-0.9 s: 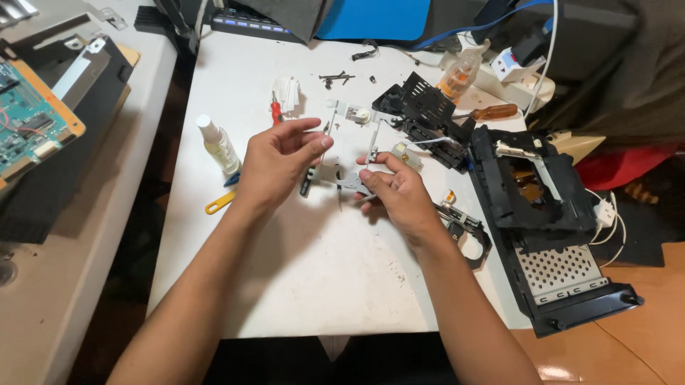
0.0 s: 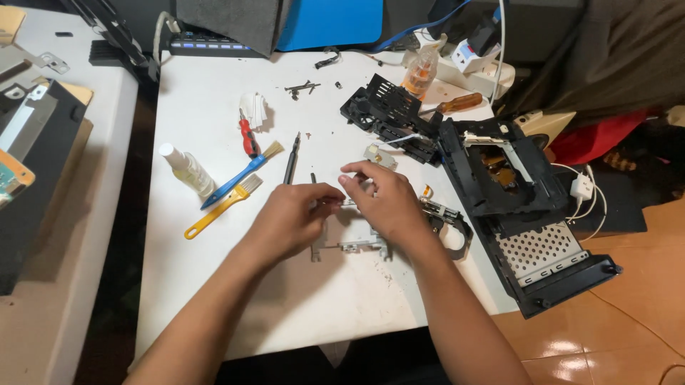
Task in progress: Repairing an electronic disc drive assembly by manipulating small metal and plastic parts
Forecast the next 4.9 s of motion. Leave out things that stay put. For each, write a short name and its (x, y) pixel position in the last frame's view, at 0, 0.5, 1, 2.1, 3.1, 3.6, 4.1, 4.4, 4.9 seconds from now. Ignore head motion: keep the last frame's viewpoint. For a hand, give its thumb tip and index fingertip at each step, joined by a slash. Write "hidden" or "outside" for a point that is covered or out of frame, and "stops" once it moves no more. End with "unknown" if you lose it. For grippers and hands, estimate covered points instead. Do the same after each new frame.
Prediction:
silver metal chassis frame: (349, 227) (342, 226) (342, 220) (333, 225) stops
black laser pickup assembly: (444, 225) (444, 225) (444, 225) (422, 223) (343, 172) (325, 175) (333, 190) (333, 183) (311, 166)
small black-tipped metal shaft: (314, 180) (323, 174) (316, 160) (315, 161) hidden hidden hidden hidden hidden
left hand: (330, 208)/(343, 200) (308, 193)/(318, 186) (310, 187)/(326, 176) (308, 199)/(324, 184) (314, 169)/(318, 148) (307, 162)/(311, 152) (329, 183)/(328, 162) (320, 168)/(318, 147) (319, 165)/(321, 144)
right hand: (345, 180)/(343, 172) (339, 207)/(332, 192) (341, 206)/(338, 195) (402, 238)/(410, 234) (362, 143)/(354, 142) (367, 161)/(360, 171) (356, 165)/(355, 157) (359, 163)/(360, 154) (326, 201)/(325, 191)

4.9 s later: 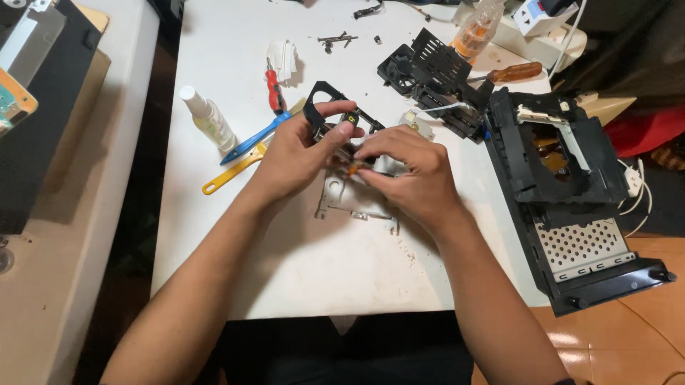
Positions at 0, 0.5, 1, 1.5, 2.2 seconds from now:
silver metal chassis frame: (359, 197) (359, 197) (360, 188) (369, 178) (363, 190)
black laser pickup assembly: (342, 126) (303, 97) (312, 99) (293, 80) (359, 113)
left hand: (352, 126)/(355, 102) (313, 95)/(296, 80) (331, 121)/(312, 91) (263, 73)/(283, 68) (348, 133)/(352, 100)
right hand: (355, 168)/(356, 156) (380, 166)/(379, 155) (380, 174)/(374, 167) (376, 159)/(374, 150) (385, 133)/(384, 117)

